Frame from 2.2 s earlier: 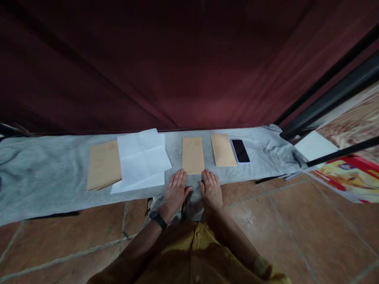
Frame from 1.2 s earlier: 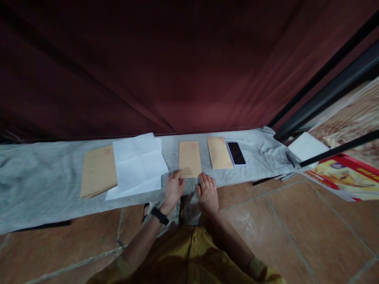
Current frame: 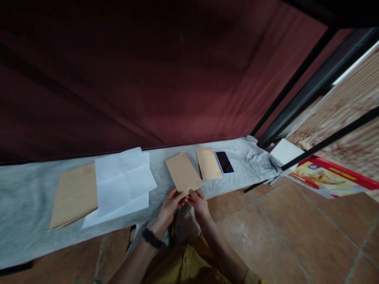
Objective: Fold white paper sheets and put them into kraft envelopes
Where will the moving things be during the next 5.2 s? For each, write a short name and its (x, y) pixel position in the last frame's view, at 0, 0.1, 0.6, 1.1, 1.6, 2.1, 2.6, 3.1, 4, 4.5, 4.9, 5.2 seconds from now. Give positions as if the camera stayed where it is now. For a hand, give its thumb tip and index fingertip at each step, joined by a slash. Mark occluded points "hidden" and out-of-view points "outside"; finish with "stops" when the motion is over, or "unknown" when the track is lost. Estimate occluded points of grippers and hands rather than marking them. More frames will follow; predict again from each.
kraft envelope: (184, 174) (184, 175) (201, 161) (209, 162) (209, 162) (208, 163) stops
white paper sheet: (123, 180) (123, 180) (123, 180) (123, 180) (123, 180) (123, 180) (123, 180) (122, 179) (159, 200) (158, 203) (154, 171) (163, 154)
left hand: (186, 192)/(185, 192) (187, 195)/(185, 194) (186, 191)/(184, 188) (184, 195)/(183, 192) (183, 196)/(182, 193) (183, 197)/(183, 195) (178, 198)/(179, 196) (122, 209)/(115, 201) (132, 197)/(128, 196) (138, 195)/(136, 193) (134, 171)/(131, 173) (138, 166)/(135, 163)
right hand: (190, 190)/(191, 195) (190, 192)/(191, 195) (206, 179)/(208, 183) (213, 173)/(216, 179) (214, 173)/(215, 178) (213, 174)/(213, 179) (214, 178)/(214, 181) (161, 186)/(163, 186) (184, 186)/(184, 185) (176, 177)/(178, 179) (178, 158)/(180, 155) (187, 153)/(189, 150)

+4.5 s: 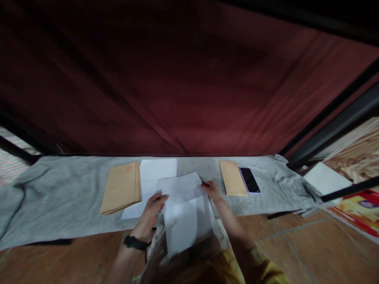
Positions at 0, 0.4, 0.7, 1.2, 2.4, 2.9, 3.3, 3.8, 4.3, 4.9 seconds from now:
white paper sheet: (185, 209) (190, 177) (200, 163) (197, 195) (198, 186) (198, 187) (197, 187) (197, 189) (202, 194) (203, 195)
left hand: (169, 197)/(166, 195) (173, 174)/(169, 176) (177, 171)/(175, 167) (174, 211)/(185, 202) (213, 204)/(215, 194) (194, 200)/(191, 188) (213, 187)/(212, 178) (195, 173)/(192, 166) (187, 228)/(197, 210) (178, 217)/(192, 210)
right hand: (200, 186)/(202, 188) (209, 168)/(210, 166) (220, 165)/(221, 162) (217, 215)/(210, 202) (220, 214)/(211, 203) (219, 216)/(213, 203) (219, 214)/(213, 204) (218, 214)/(212, 203) (222, 223)/(216, 214) (226, 217)/(216, 212)

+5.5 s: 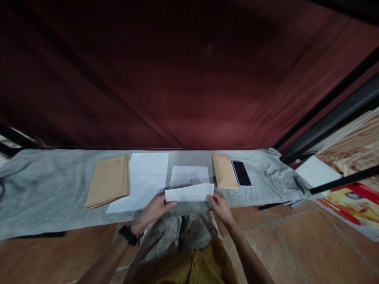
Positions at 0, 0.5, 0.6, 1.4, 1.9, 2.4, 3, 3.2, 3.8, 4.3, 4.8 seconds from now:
left hand: (175, 202)/(176, 199) (175, 185)/(173, 189) (174, 183)/(172, 189) (174, 179)/(173, 181) (173, 182)/(172, 183) (172, 183)/(172, 183) (173, 182)/(171, 182) (173, 182)/(171, 181) (173, 183)/(171, 180) (184, 190)/(187, 178) (190, 195)/(191, 185)
right hand: (209, 196)/(207, 198) (208, 187)/(208, 191) (208, 186)/(209, 190) (209, 186)/(208, 189) (209, 186)/(209, 188) (209, 187)/(209, 187) (208, 187)/(209, 185) (207, 188)/(209, 185) (195, 190)/(196, 181) stops

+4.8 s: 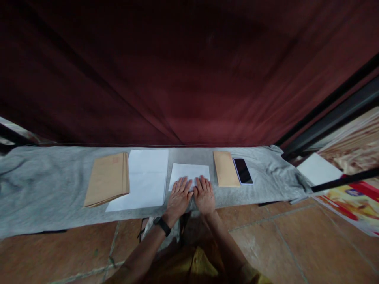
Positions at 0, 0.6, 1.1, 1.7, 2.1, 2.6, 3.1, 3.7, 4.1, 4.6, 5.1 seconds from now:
white paper sheet: (190, 177) (190, 178) (190, 179) (190, 176) (190, 176) (191, 177) (190, 178) (191, 179) (192, 179) (191, 183) (190, 185)
left hand: (191, 193)/(192, 182) (188, 196)/(183, 182) (188, 195)/(184, 182) (190, 184)/(190, 174) (190, 176)/(188, 168) (186, 181)/(180, 171) (186, 195)/(187, 185) (186, 196)/(187, 185) (186, 197)/(186, 183) (177, 202)/(184, 189) (178, 206)/(186, 199)
right hand: (196, 188)/(196, 179) (200, 195)/(207, 184) (194, 189)/(195, 177) (193, 185)/(193, 174) (192, 183)/(193, 174) (192, 183)/(193, 174) (197, 174)/(198, 167) (199, 169)/(199, 165) (204, 169)/(202, 170) (201, 193)/(201, 194) (208, 196)/(205, 189)

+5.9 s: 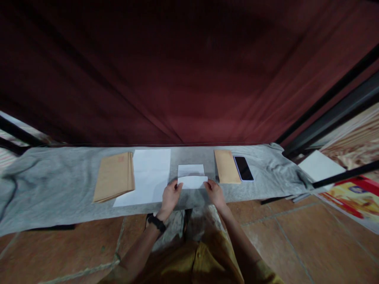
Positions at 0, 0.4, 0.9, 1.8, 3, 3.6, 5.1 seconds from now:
left hand: (181, 184)/(181, 187) (181, 181)/(180, 180) (181, 179)/(179, 181) (178, 181)/(179, 174) (179, 179)/(178, 174) (179, 179)/(178, 174) (190, 189)/(192, 177)
right hand: (206, 184)/(204, 186) (205, 181)/(205, 180) (205, 179)/(205, 177) (205, 178)/(206, 175) (206, 178)/(205, 178) (206, 178)/(206, 178) (190, 182)/(188, 174)

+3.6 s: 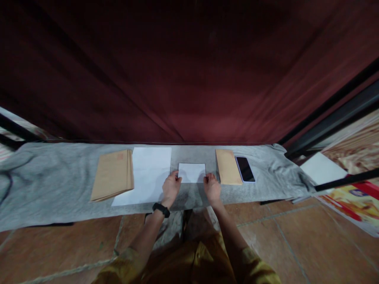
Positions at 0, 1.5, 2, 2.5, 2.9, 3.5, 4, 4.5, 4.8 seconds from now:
left hand: (180, 178)/(179, 173) (190, 189)/(192, 177) (191, 188)/(190, 175) (187, 186)/(183, 174) (191, 178)/(188, 168) (185, 181)/(185, 169) (188, 179)/(185, 169) (187, 178)/(184, 169) (183, 181)/(179, 171)
right hand: (206, 179)/(206, 178) (190, 182)/(189, 174) (196, 180)/(197, 171) (196, 180)/(200, 170) (198, 180)/(200, 170) (185, 175)/(186, 168) (191, 175)/(191, 167) (197, 176)/(199, 167) (197, 176)/(199, 167)

